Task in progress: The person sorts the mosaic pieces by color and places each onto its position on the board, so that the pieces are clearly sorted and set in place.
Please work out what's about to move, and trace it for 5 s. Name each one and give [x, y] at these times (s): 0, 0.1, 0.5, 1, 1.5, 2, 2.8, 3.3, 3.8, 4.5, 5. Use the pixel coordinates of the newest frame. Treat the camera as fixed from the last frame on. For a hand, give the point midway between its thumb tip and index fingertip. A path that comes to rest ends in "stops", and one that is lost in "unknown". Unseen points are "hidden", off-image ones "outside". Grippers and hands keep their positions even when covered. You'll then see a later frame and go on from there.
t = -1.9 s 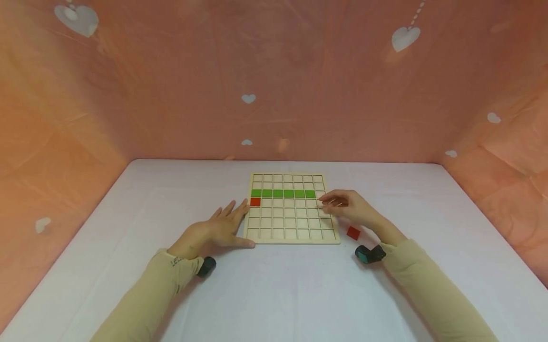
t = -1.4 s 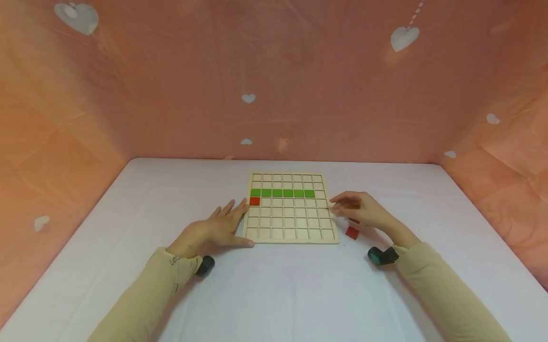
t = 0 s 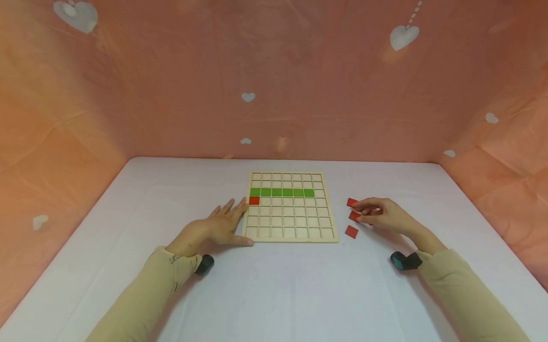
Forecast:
red square mosaic tile: [354, 216] [354, 216] [354, 216] [351, 214] [341, 208] [328, 204] [307, 199] [294, 198] [282, 196] [269, 198] [268, 200]
right hand: [353, 214] [353, 215] [352, 218] [347, 215] [339, 209] [325, 205] [304, 201] [290, 199] [278, 197] [265, 199] [262, 200]

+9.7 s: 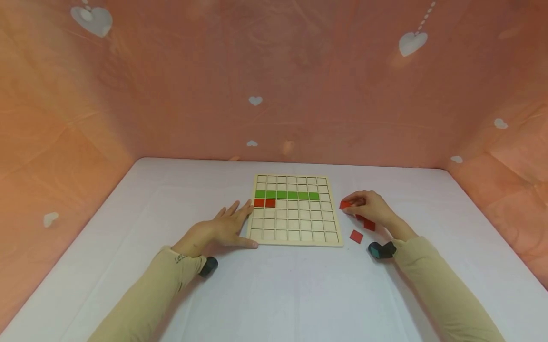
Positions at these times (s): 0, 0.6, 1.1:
red square mosaic tile: [345, 204] [334, 200] hidden
right hand: [340, 206] [330, 200] unknown

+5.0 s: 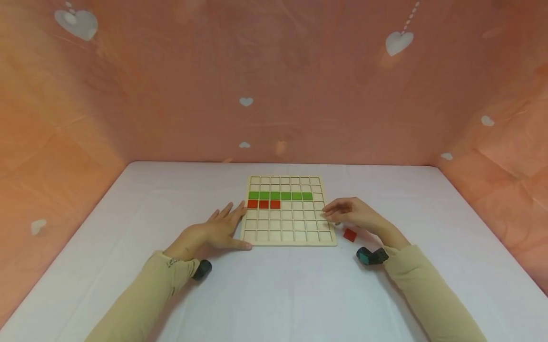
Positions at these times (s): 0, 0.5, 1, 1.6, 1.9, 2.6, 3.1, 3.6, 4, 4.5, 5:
red square mosaic tile: [349, 235] [349, 235] [349, 233] [346, 231] [344, 230] [337, 219] [326, 212] [317, 208] [308, 204] [297, 201] [291, 200]
right hand: [323, 216] [333, 223] [342, 233] [342, 234] [342, 233] [335, 220] [324, 214] [314, 210] [306, 205] [294, 202] [287, 202]

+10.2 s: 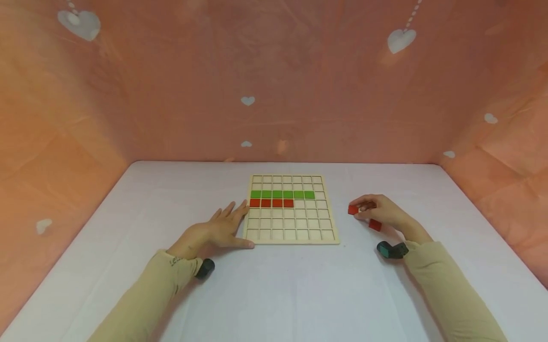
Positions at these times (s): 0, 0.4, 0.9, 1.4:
red square mosaic tile: [353, 209] [349, 208] [338, 204] hidden
right hand: [350, 211] [346, 209] [334, 206] unknown

